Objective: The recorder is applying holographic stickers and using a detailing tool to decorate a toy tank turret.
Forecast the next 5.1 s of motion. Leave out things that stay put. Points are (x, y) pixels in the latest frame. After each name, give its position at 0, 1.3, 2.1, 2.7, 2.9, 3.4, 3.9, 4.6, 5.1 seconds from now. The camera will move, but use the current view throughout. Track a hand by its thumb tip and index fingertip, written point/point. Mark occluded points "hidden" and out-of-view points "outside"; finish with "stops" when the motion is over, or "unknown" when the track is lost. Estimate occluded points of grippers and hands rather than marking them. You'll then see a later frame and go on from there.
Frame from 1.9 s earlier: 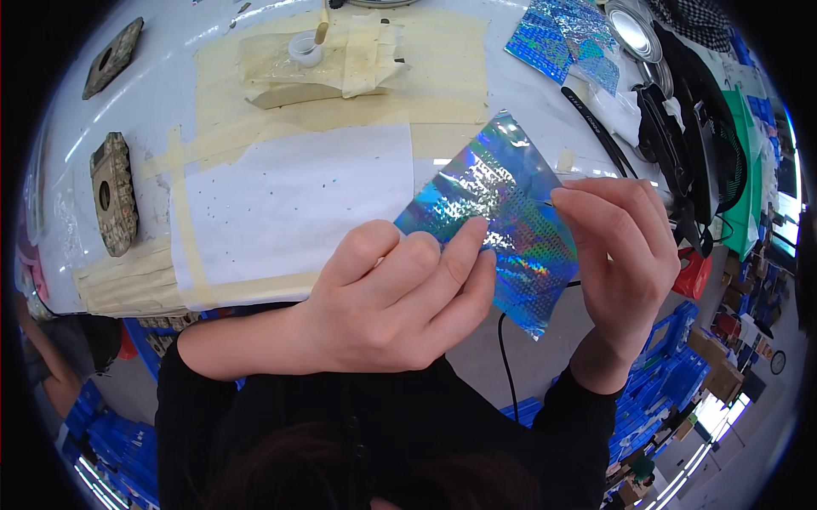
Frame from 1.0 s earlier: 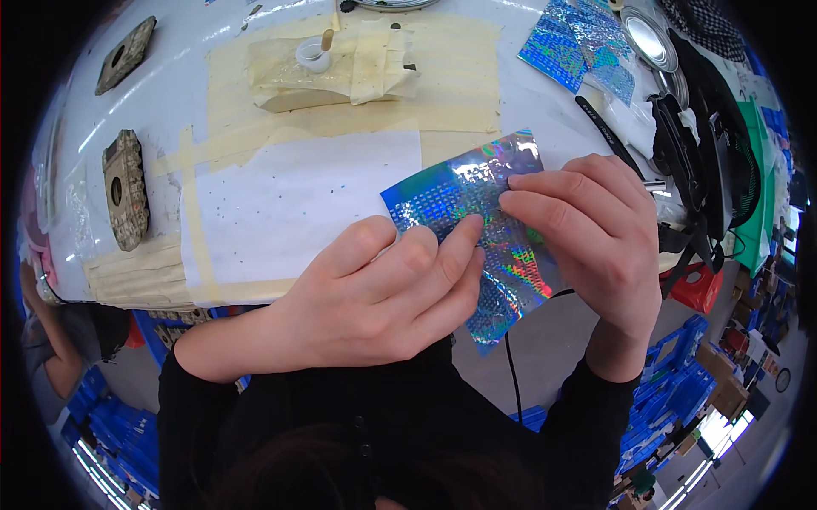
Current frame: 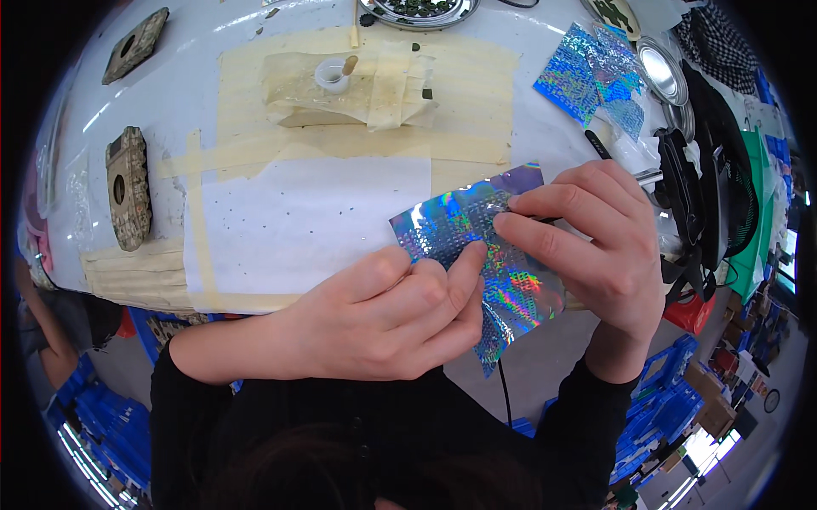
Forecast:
silver and black utility knife: (574, 210) hidden (595, 216) (574, 219) (571, 219) (571, 223) stops
right hand: (535, 258)/(513, 220) (541, 260)/(530, 224) (533, 263)/(517, 227) stops

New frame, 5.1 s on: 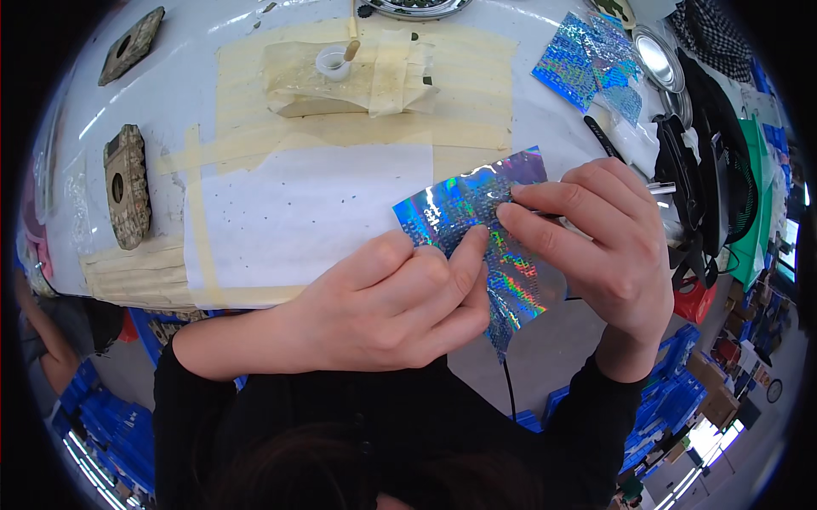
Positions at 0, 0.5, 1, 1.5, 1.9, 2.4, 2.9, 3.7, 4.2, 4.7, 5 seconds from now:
holographic sticker sheet: (485, 242) (485, 244) (487, 247) (487, 252) (483, 252) (485, 244) (482, 245) (473, 246) (468, 254) stops
black tweezers: (606, 143) (606, 143) (606, 143) (621, 160) (700, 288) (552, 323) (544, 328) (531, 320) (476, 284) (499, 266) (553, 269)
silver and black utility knife: (577, 212) (586, 211) (593, 211) (600, 208) stops
left hand: (444, 278)/(456, 277) (444, 274)/(456, 273) (436, 277)/(458, 265) (439, 280)/(461, 262) (439, 277)/(461, 262) (444, 278)/(459, 262) (447, 282)/(455, 266) (439, 290)/(457, 278) (369, 274)/(346, 275) (376, 269)/(357, 267) (366, 270)/(349, 262)
right hand: (535, 243)/(519, 210) (546, 221)/(530, 200) (583, 197)/(590, 179) (634, 174)/(642, 161) (680, 280)/(679, 267) (501, 294)/(521, 264) (501, 283)/(503, 265) (487, 281)/(476, 252) (430, 243)/(417, 212) (444, 238)/(437, 205) (499, 249)/(515, 213)

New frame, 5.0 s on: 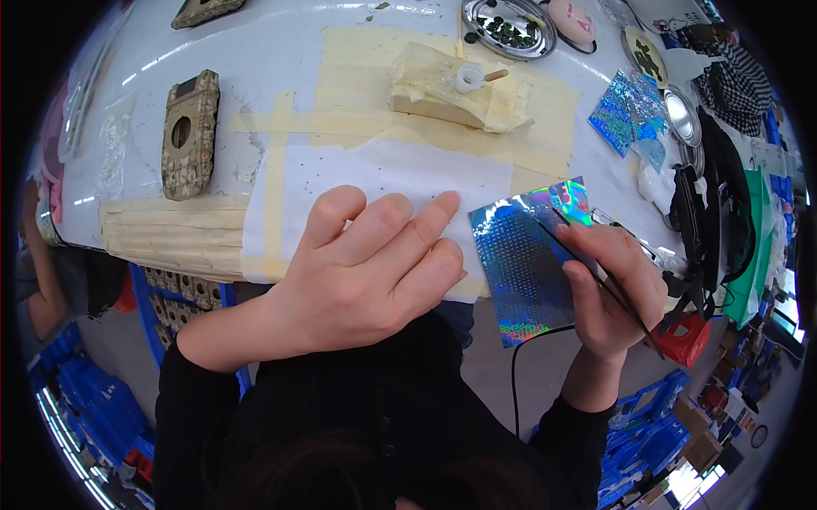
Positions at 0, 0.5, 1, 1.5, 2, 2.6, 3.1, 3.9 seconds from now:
black tweezers: (600, 274) (597, 315) (593, 304) (593, 301) (591, 301) (588, 302) (627, 243) (628, 239)
left hand: (428, 265)/(423, 252) (495, 306)/(510, 261) (490, 283)/(505, 262) (491, 275)/(502, 271) (492, 275)/(502, 270) (495, 275)/(502, 269) (492, 272)/(505, 265) (492, 270)/(506, 260)
right hand: (552, 258)/(573, 228) (544, 285)/(571, 264) (542, 274)/(563, 255) (542, 273)/(562, 255) (543, 272)/(558, 258) (539, 274)/(555, 257) (587, 247)/(601, 231) (576, 237)/(586, 226)

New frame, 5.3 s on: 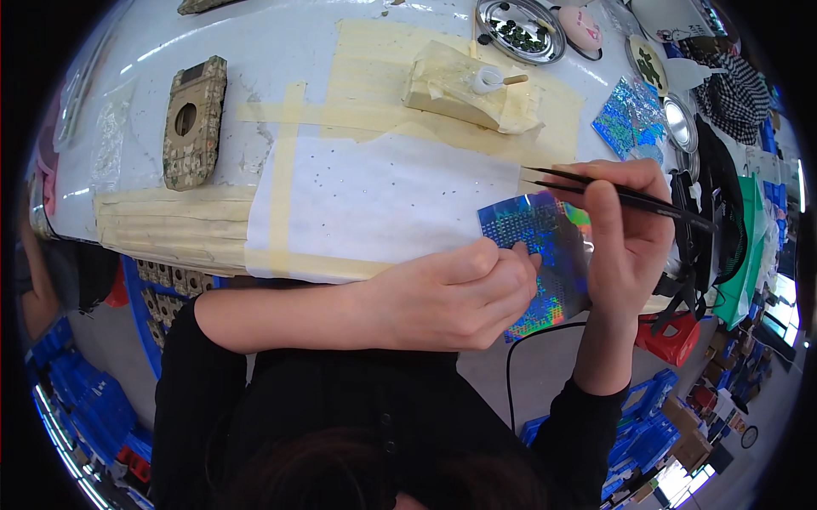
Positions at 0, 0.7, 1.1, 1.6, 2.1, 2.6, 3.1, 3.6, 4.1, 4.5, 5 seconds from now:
black tweezers: (623, 195) (656, 231) (644, 217) stops
silver and black utility knife: (626, 233) (626, 233) (624, 230) (625, 260) (610, 252) (611, 249) stops
left hand: (494, 279)/(517, 261) (495, 275)/(508, 268) (495, 280)/(506, 273) (496, 286)/(515, 274) (497, 284)/(503, 277) (494, 286)/(492, 285) stops
right hand: (596, 181)/(588, 176) (650, 240)/(652, 222) (621, 243)/(630, 227) (590, 269)/(602, 230) (574, 265)/(568, 237) (577, 265)/(568, 234) (578, 265)/(569, 233) stops

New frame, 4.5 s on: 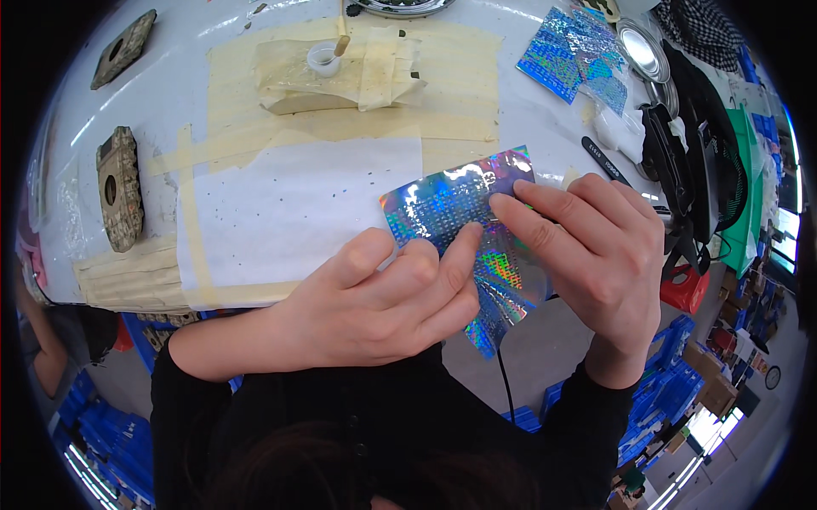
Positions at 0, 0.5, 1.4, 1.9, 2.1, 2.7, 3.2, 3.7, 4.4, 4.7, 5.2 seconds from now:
holographic sticker sheet: (470, 240) (472, 240) (471, 240) (471, 240) (471, 240) (470, 239) (486, 227) stops
silver and black utility knife: (562, 218) (563, 218) hidden hidden (561, 221) (562, 220) (560, 269) hidden hidden hidden hidden
left hand: (432, 278)/(439, 272) (434, 277)/(438, 274) (436, 277)/(438, 275) (436, 277)/(437, 275) (438, 277)/(439, 276) (437, 276)/(438, 272) (455, 277)/(468, 260) (447, 269)/(464, 258) stops

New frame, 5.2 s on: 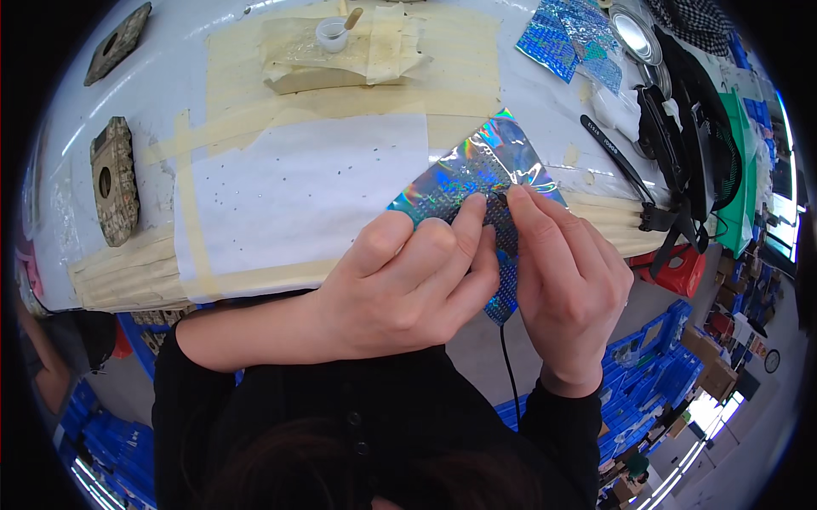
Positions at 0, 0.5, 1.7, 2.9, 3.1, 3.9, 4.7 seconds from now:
holographic sticker sheet: (488, 209) (487, 210) (487, 210) (459, 232) (460, 238) stops
black tweezers: (619, 158) (619, 158) (619, 158) (619, 159) (633, 152) (565, 278) (559, 282)
left hand: (454, 245)/(466, 242) (454, 245)/(466, 242) (454, 246)/(469, 241) (411, 264)/(431, 254) (415, 265)/(428, 260) (432, 265)/(446, 257) (436, 275)/(448, 266)
right hand: (533, 233)/(518, 196) (529, 224)/(520, 194) (527, 231)/(515, 192) (620, 165)/(622, 145) (631, 160)/(639, 145) (492, 267)/(521, 234) (493, 261)/(509, 241)

